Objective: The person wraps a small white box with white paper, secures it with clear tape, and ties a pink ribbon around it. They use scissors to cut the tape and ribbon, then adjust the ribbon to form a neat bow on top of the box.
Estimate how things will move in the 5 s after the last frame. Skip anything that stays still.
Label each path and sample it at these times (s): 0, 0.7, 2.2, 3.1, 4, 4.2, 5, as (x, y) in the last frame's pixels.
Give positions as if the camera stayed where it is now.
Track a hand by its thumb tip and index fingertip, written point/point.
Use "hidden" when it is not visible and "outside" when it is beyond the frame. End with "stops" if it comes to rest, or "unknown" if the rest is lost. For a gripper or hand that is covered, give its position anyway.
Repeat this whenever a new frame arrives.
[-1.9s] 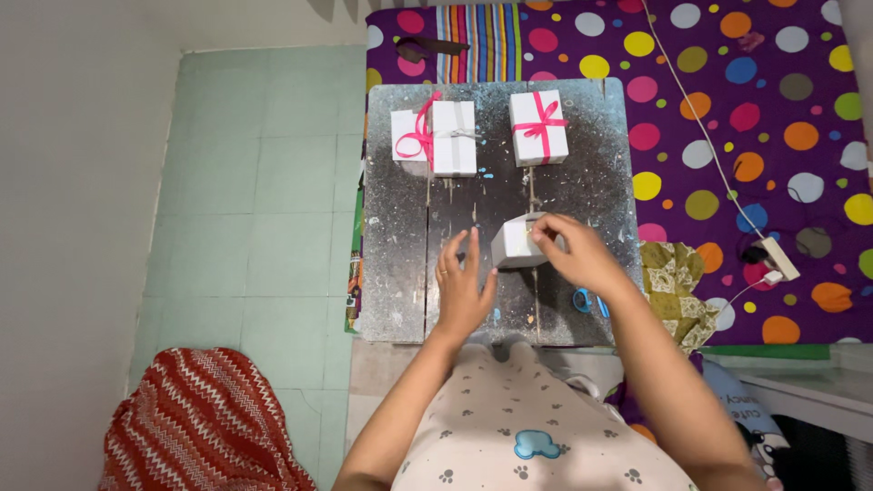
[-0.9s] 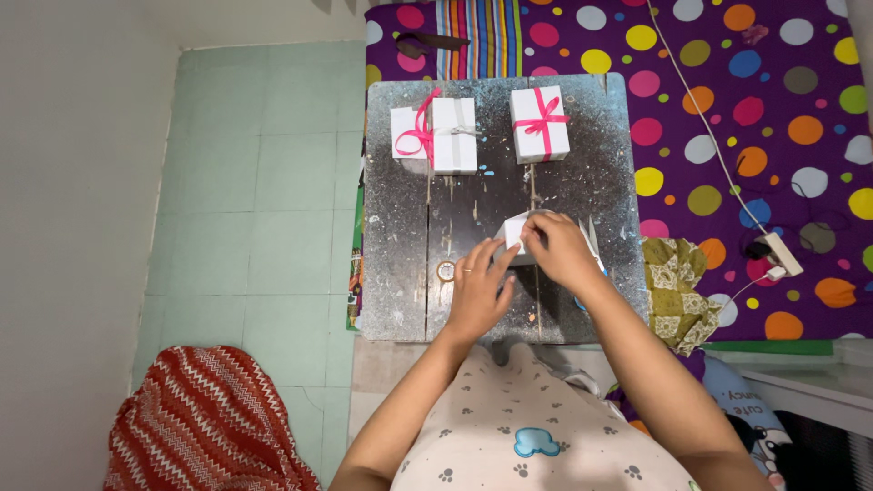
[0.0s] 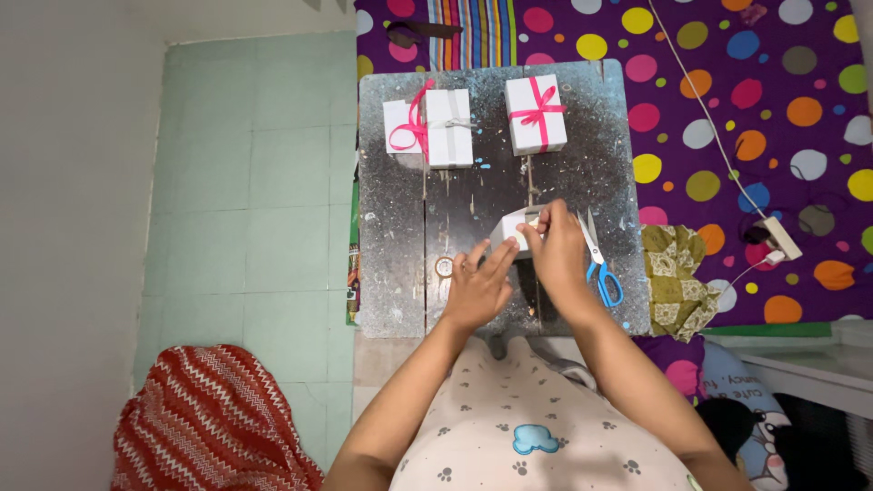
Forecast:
small white paper-wrapped box: (518, 230) (538, 221) (521, 223) stops
small roll of clear tape: (445, 266) (445, 266) (445, 266) (445, 266) (435, 266) (437, 264) (524, 236)
left hand: (503, 280)/(515, 248) (523, 242)/(509, 201) (513, 240)/(498, 213) (503, 236)/(498, 221) (441, 293)/(432, 252) (446, 275)/(438, 249) (518, 251)/(510, 220)
right hand: (519, 226)/(544, 222) (552, 244)/(576, 213) (526, 242)/(529, 214) (528, 226)/(526, 220) (582, 240)/(580, 227) (592, 247)/(591, 232) (531, 241)/(517, 230)

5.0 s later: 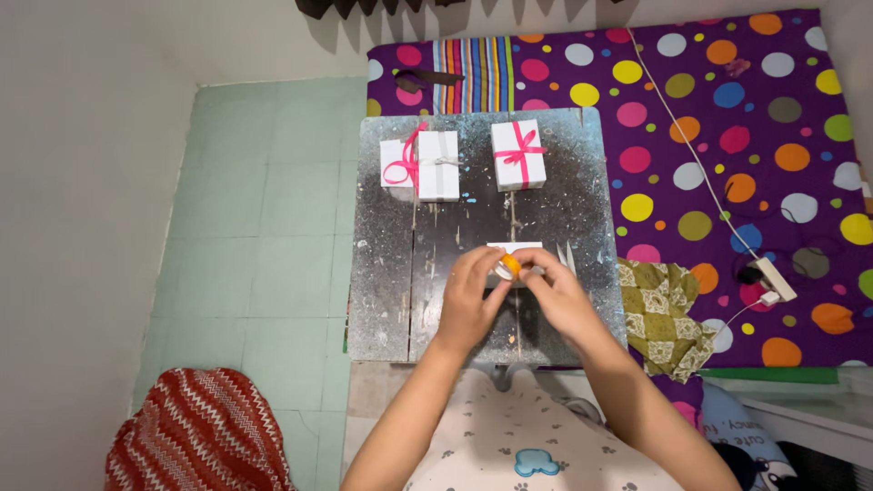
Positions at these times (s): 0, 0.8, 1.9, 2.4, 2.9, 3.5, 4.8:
left hand: (508, 281)/(500, 252) (514, 281)/(502, 250) (514, 283)/(505, 250) (515, 281)/(504, 240) (512, 287)/(497, 270) (510, 286)/(494, 287) (495, 283)/(506, 257)
right hand: (522, 272)/(509, 262) (522, 279)/(503, 272) (518, 273)/(505, 277) (528, 273)/(529, 245) (521, 277)/(518, 262) (528, 279)/(527, 270) (535, 223)/(539, 222)

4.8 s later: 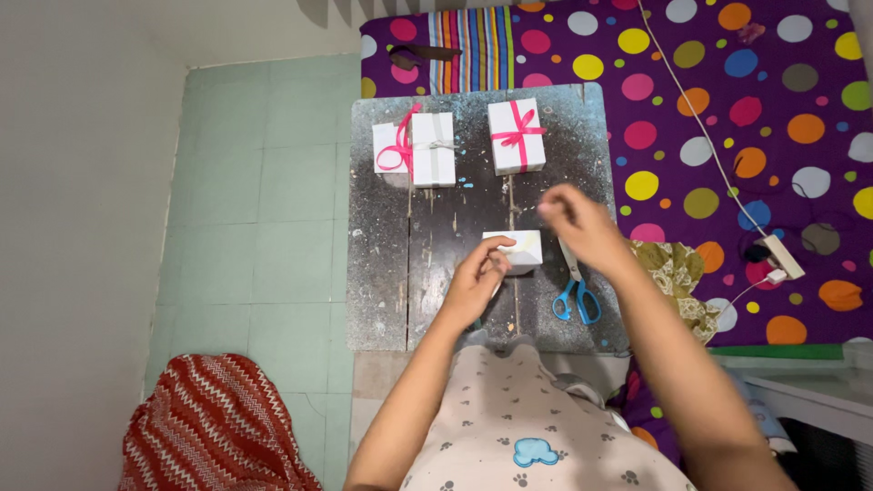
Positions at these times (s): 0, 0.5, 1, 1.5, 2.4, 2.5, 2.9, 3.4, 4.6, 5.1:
small roll of clear tape: hidden hidden hidden (504, 279) (477, 274) (453, 272) (448, 280) (443, 290) stops
blue-handled scissors: (576, 282) (577, 276) (593, 278) (589, 291) (574, 278) (588, 277) (582, 271) (564, 292) stops
left hand: (501, 272)/(512, 246) (496, 270)/(500, 244) (498, 272)/(502, 245) (517, 290)/(512, 248) (485, 281)/(473, 234) (460, 277)/(447, 231) (449, 284)/(443, 251) (498, 283)/(471, 241) (507, 254)/(497, 233) (531, 298)/(522, 265)
right hand: (543, 211)/(546, 209) (564, 306)/(592, 290) (591, 291)/(603, 275) (613, 340)/(595, 292) (590, 325)/(584, 281) (599, 320)/(601, 272) (573, 300)/(596, 284) (570, 260)/(574, 252) (524, 256)/(549, 212) (523, 253)/(538, 216)

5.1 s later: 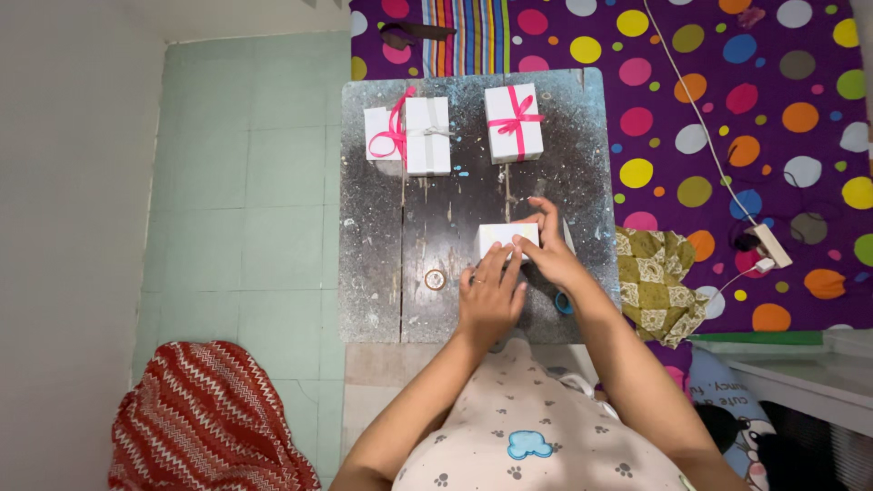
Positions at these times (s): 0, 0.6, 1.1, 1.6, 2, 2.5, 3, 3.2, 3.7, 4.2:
small white paper-wrapped box: (507, 241) (498, 243) (495, 245) (494, 245) (494, 245) (499, 247) (491, 245) (489, 246) (514, 264) (514, 264)
small roll of clear tape: (434, 280) (434, 280) (434, 280) (434, 280) (434, 280) (434, 280) (434, 280) (434, 280) (434, 280) (445, 243)
left hand: (523, 286)/(515, 253) (530, 289)/(524, 253) (527, 285)/(524, 253) (526, 285)/(524, 254) (525, 285)/(524, 259) (522, 287)/(525, 253) (519, 287)/(529, 254) (522, 290)/(527, 255) (449, 298)/(421, 259) (455, 257)/(420, 219)
right hand: (515, 239)/(531, 200) (523, 235)/(524, 229) (517, 234)/(520, 228) (515, 236)/(524, 233) (511, 235)/(527, 234) (523, 236)/(548, 234) (500, 232)/(510, 216) (499, 235)/(518, 212) (586, 259)/(595, 243) (607, 247)/(616, 229)

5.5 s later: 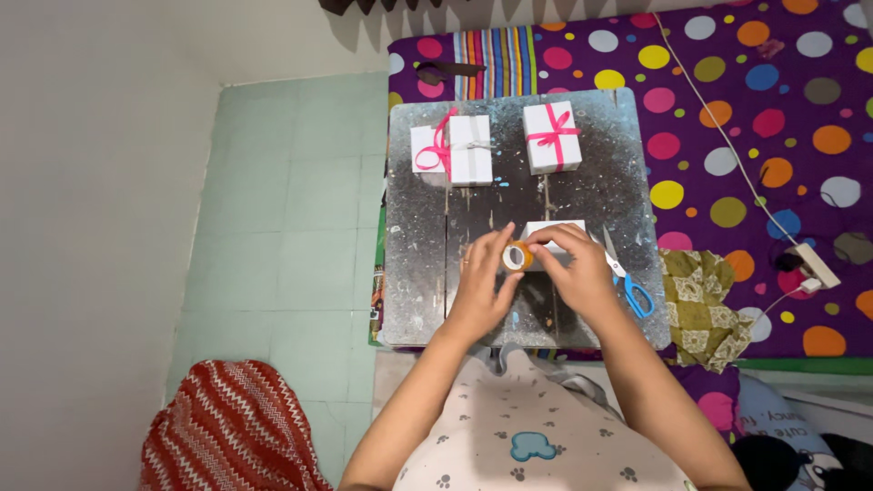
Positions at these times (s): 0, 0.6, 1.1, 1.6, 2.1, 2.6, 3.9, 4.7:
small white paper-wrapped box: (554, 241) (554, 241) (554, 241) (554, 241) (554, 241) (554, 241) (554, 241) (512, 251)
small roll of clear tape: (517, 256) (520, 267) (528, 267) (508, 272) (509, 268) (525, 279) (441, 291) (439, 289)
blue-handled scissors: (622, 276) (622, 276) (596, 282) (584, 286) (635, 280) (592, 279) (588, 281) (578, 251)
left hand: (520, 276)/(508, 224) (530, 266)/(520, 259) (533, 273)/(533, 247) (514, 280)/(513, 250) (517, 286)/(516, 247) (530, 297)/(534, 254) (460, 287)/(431, 251) (538, 298)/(530, 246)
right hand: (533, 249)/(532, 240) (546, 242)/(546, 237) (540, 241)/(547, 214) (575, 317)/(601, 302) (630, 313)/(636, 277) (610, 333)/(599, 284) (584, 315)/(600, 296) (541, 251)/(539, 256)

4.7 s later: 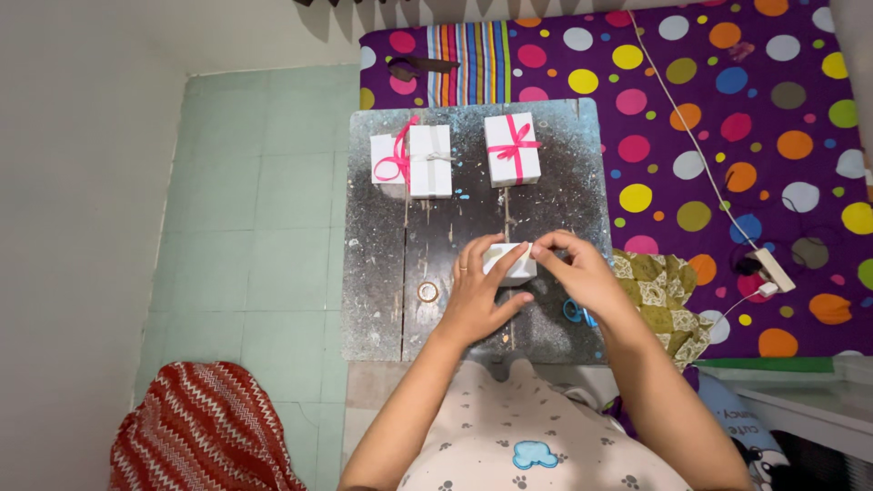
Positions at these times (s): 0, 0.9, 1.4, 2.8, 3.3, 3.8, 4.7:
small roll of clear tape: (428, 292) (428, 292) (428, 292) (428, 292) (428, 292) (428, 292) (495, 254)
left hand: (532, 300)/(524, 247) (509, 292)/(515, 266) (510, 293)/(517, 261) (518, 309)/(534, 261) (506, 303)/(532, 280) (446, 306)/(415, 276) (502, 273)/(475, 224)
right hand: (534, 251)/(532, 255) (532, 261)/(539, 265) (530, 259)/(539, 264) (554, 287)/(549, 290) (544, 290)/(549, 269) (560, 297)/(568, 255) (507, 264)/(502, 231)

